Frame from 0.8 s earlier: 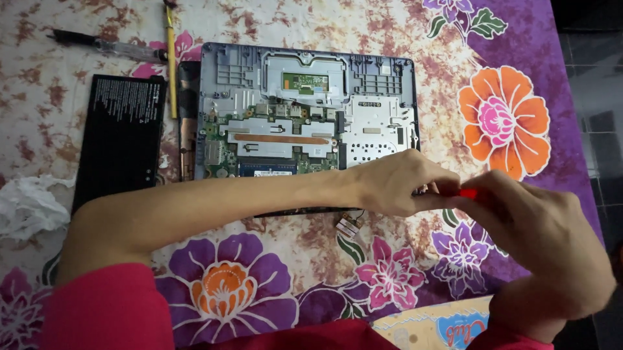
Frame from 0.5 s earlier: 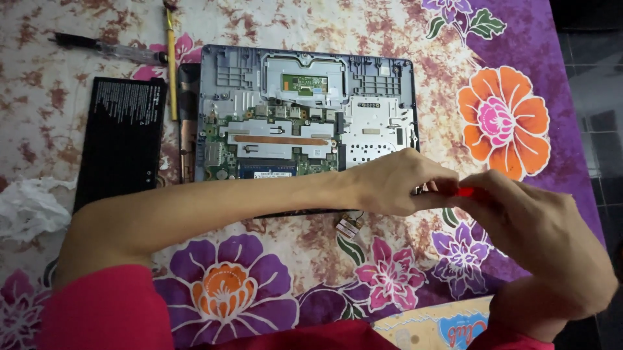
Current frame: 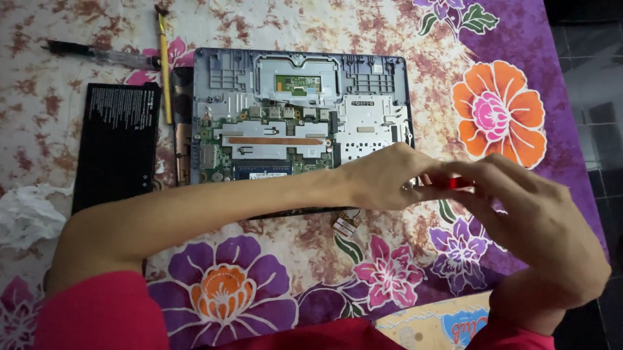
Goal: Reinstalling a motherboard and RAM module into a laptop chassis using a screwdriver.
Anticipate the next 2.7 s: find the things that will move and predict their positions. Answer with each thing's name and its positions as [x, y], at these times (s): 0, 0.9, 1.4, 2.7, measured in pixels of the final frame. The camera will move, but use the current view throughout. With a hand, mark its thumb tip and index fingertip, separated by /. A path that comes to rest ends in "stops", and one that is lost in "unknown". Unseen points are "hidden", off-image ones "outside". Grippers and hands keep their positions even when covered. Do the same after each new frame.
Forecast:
left hand: [442, 198]/[447, 193] [446, 204]/[454, 192] [443, 205]/[443, 196] [454, 205]/[489, 149]
right hand: [452, 198]/[442, 174] [442, 204]/[452, 188] [451, 205]/[444, 186] [438, 201]/[459, 189]

